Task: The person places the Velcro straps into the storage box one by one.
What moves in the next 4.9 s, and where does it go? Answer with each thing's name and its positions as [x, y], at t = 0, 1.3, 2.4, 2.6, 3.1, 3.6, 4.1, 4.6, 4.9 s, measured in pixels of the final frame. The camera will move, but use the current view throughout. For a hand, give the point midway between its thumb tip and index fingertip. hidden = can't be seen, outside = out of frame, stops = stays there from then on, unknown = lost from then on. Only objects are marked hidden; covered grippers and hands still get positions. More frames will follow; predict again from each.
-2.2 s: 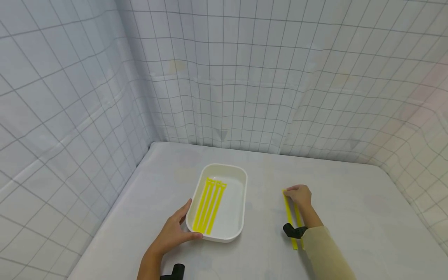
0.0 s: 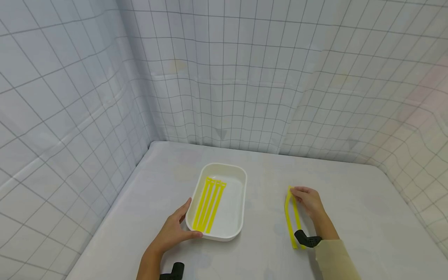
yellow Velcro strap: [288, 217] [290, 218] [295, 217] [295, 217] [300, 218] [304, 218] [307, 216] [284, 193] [264, 186]
right hand: [284, 188] [293, 190] [302, 192] [303, 192] [305, 192] [311, 196] [313, 192] [296, 172] [275, 164]

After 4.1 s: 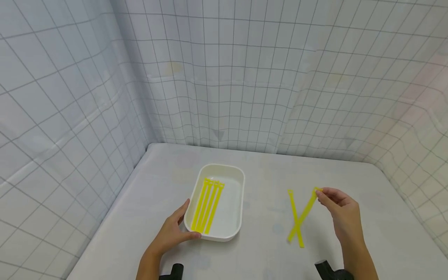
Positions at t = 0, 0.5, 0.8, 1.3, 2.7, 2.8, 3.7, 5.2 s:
yellow Velcro strap: [304, 215] [280, 191] [260, 185] [239, 193] [224, 205] [224, 206] stops
right hand: [310, 191] [292, 171] [271, 163] [246, 170] [228, 180] [227, 180] [224, 182] [222, 179]

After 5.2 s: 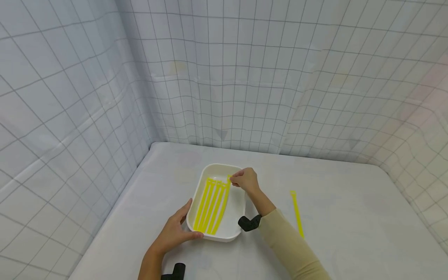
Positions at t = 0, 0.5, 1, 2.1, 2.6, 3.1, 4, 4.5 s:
right hand: [224, 179] [225, 179] [225, 179] [249, 178] [261, 180] [274, 185] [290, 189] [287, 191]

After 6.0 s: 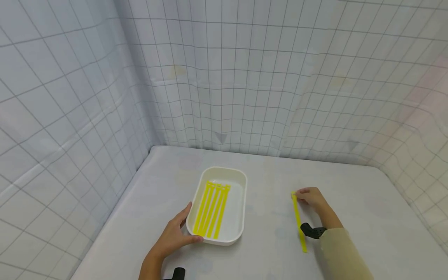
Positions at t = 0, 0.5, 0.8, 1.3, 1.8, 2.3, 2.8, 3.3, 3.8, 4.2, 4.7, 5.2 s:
yellow Velcro strap: [299, 222] [301, 222] [301, 220] [303, 219] [305, 219] [307, 220] [306, 221] [311, 221] [313, 220] [316, 221] [317, 221] [296, 208]
right hand: [289, 194] [290, 192] [293, 191] [296, 189] [300, 190] [306, 192] [308, 194] [314, 196] [317, 197] [321, 199] [324, 199] [309, 183]

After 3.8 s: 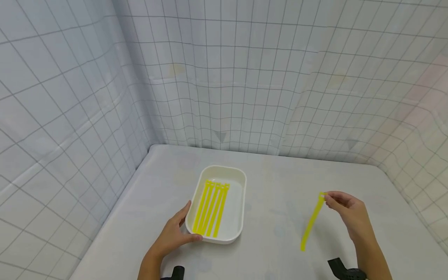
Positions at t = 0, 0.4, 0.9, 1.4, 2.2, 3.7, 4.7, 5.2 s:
yellow Velcro strap: [312, 221] [315, 222] [317, 220] [301, 203] [250, 194] [231, 211] stops
right hand: [316, 196] [320, 198] [323, 197] [309, 182] [259, 168] [233, 186] [230, 185] [231, 183]

